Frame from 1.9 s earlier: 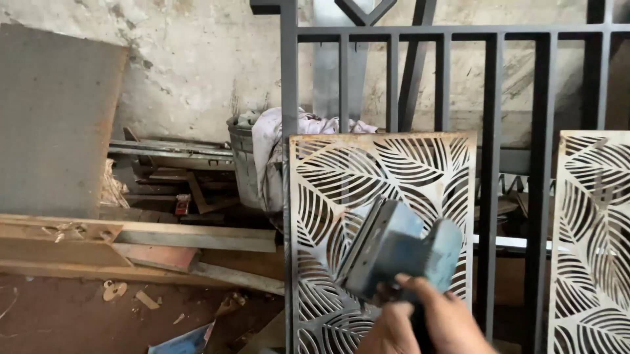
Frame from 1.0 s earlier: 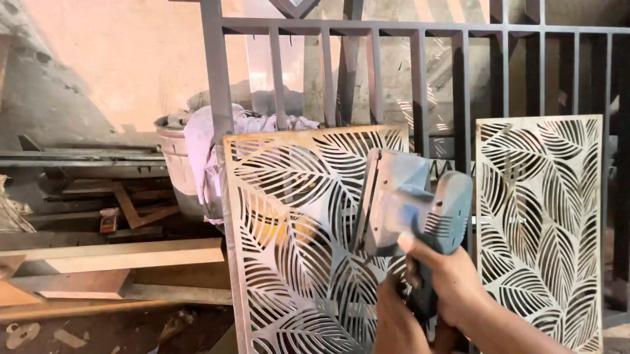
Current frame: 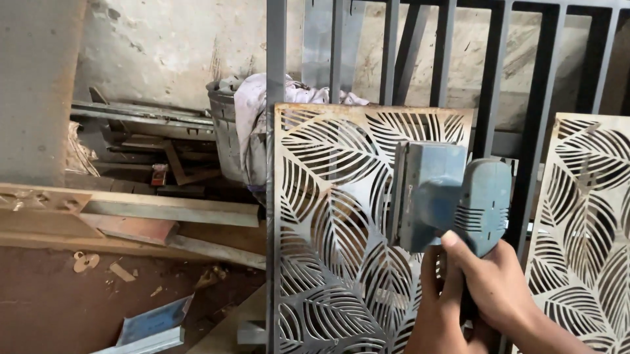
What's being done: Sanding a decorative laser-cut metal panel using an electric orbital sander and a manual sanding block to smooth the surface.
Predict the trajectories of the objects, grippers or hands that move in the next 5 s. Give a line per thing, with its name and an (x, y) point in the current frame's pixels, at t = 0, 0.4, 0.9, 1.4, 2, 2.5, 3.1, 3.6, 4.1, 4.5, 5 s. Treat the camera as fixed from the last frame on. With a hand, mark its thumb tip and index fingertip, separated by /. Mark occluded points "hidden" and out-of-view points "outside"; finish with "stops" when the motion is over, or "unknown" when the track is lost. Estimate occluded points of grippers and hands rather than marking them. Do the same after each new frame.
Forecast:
blue-gray electric orbital sander: (455, 204) (450, 201) (454, 196) (474, 198) (458, 195) (346, 228) (322, 223) (301, 237) (323, 249) (312, 254) (286, 213)
left hand: (481, 323)/(452, 244) (484, 300)/(438, 243) (487, 310)/(458, 235) (494, 306)/(467, 238) (495, 309)/(455, 236) (359, 249)/(382, 221) (341, 231)/(344, 220) (315, 248)/(322, 238) (340, 253)/(344, 246) (326, 264)/(331, 258) (298, 218)/(304, 212)
right hand: (446, 235)/(466, 268) (444, 226)/(479, 278) (465, 221)/(455, 252) (469, 226)/(468, 257) (447, 231)/(477, 269) (369, 269)/(378, 236) (345, 268)/(359, 215) (296, 282)/(332, 237) (335, 299)/(358, 249) (318, 309)/(349, 263) (289, 257)/(318, 215)

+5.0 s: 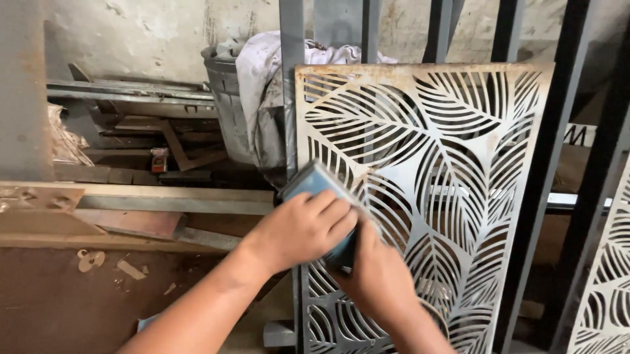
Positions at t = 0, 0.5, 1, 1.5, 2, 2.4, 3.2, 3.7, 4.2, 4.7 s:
blue-gray electric orbital sander: (323, 212) (358, 211) (342, 245) (371, 187) (354, 182) (378, 204) (380, 195) (351, 203) (385, 198) (395, 212)
left hand: (343, 221)/(350, 214) (379, 217)/(390, 219) (368, 262)/(368, 259) (385, 197)/(406, 192) (364, 175)/(364, 173) (407, 206)/(405, 204) (409, 198)/(409, 194) (378, 208)/(378, 204) (421, 198)/(418, 195) (428, 218)/(429, 207)
right hand: (328, 265)/(360, 212) (363, 264)/(400, 228) (341, 300)/(377, 248) (376, 239)/(409, 211) (358, 230)/(371, 180) (394, 255)/(409, 207) (392, 251)/(408, 194) (360, 264)/(381, 218) (398, 253)/(415, 195) (412, 264)/(423, 203)

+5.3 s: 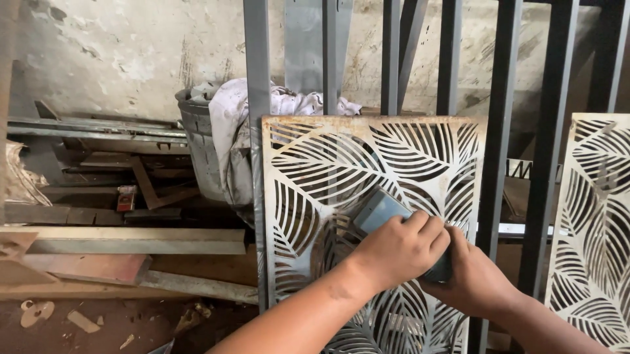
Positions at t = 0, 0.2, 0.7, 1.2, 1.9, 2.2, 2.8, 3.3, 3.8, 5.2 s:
blue-gray electric orbital sander: (402, 232) (393, 238) (343, 267) (341, 276) (321, 266) (336, 261) (300, 305) (289, 225) (297, 295) (294, 199)
left hand: (434, 234)/(436, 231) (426, 244)/(427, 238) (359, 274)/(360, 268) (357, 285)/(360, 277) (335, 271)/(337, 263) (347, 263)/(349, 259) (297, 317)/(302, 307) (296, 219)/(299, 223) (303, 305)/(305, 298) (295, 188)/(308, 183)
right hand: (419, 284)/(439, 227) (412, 293)/(426, 231) (366, 319)/(361, 252) (363, 326)/(362, 262) (338, 315)/(340, 255) (360, 306)/(355, 245) outside/(314, 291) (314, 269)/(324, 221) (324, 344)/(319, 290) (299, 250)/(322, 197)

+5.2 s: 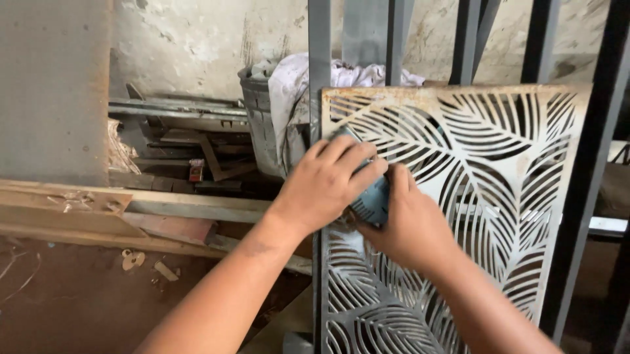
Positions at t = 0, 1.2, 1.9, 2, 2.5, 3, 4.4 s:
blue-gray electric orbital sander: (358, 179) (405, 170) (374, 182) (375, 187) (345, 219) (361, 196) (346, 185)
left hand: (363, 167)/(376, 163) (411, 251)/(393, 241) (385, 239)/(373, 226) (389, 242)/(372, 253) (365, 276)/(349, 265) (380, 255)/(382, 252) (365, 245)/(366, 245)
right hand: (360, 230)/(386, 179) (388, 177)/(419, 148) (376, 185)/(384, 175) (381, 186)/(385, 173) (343, 220)/(346, 202) (365, 191)/(366, 179) (348, 177)/(352, 168)

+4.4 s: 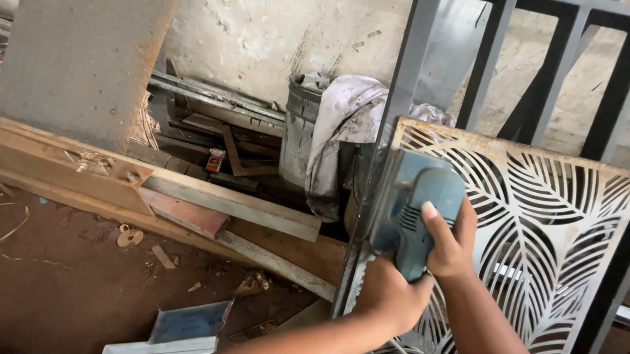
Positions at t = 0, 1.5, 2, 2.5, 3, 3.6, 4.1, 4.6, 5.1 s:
blue-gray electric orbital sander: (419, 212) (430, 207) (458, 167) (434, 166) (511, 183) (440, 169) (456, 190) (473, 168) (447, 169)
left hand: (429, 276)/(424, 276) (444, 274)/(437, 278) (468, 231)/(453, 241) (447, 227)/(437, 229) (517, 246)/(493, 252) (454, 231)/(444, 244) (456, 254)/(441, 252) (479, 230)/(462, 244) (450, 232)/(439, 235)
right hand: (430, 205)/(428, 197) (445, 203)/(441, 187) (479, 156)/(467, 150) (449, 155)/(448, 144) (549, 173)/(531, 155) (457, 160)/(457, 150) (485, 180)/(472, 165) (499, 156)/(491, 143) (467, 156)/(459, 144)

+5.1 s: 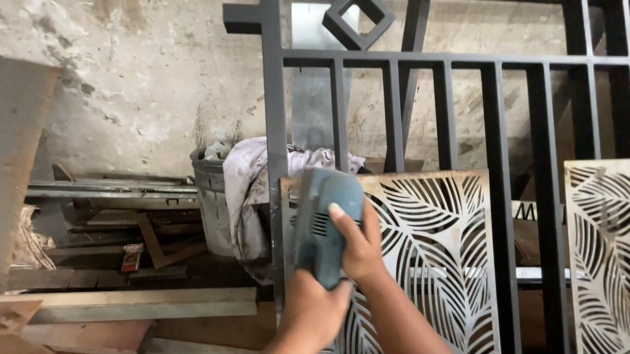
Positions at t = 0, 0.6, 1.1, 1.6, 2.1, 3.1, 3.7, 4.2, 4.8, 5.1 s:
blue-gray electric orbital sander: (328, 222) (355, 224) (353, 228) (409, 214) (386, 215) (430, 213) (449, 213) (526, 207) (483, 220) (483, 218)
left hand: (348, 281)/(343, 285) (388, 281)/(377, 293) (386, 283)/(382, 300) (440, 273)/(434, 288) (419, 269)/(419, 280) (464, 267)/(459, 286) (478, 270)/(469, 283) (553, 259)/(538, 274) (509, 271)/(507, 291) (505, 273)/(507, 292)
right hand: (335, 209)/(332, 196) (368, 201)/(366, 195) (363, 205)/(357, 194) (431, 191)/(421, 187) (398, 195)/(384, 187) (444, 190)/(432, 178) (464, 191)/(450, 190) (548, 183)/(521, 181) (499, 200)/(488, 202) (502, 199)/(481, 198)

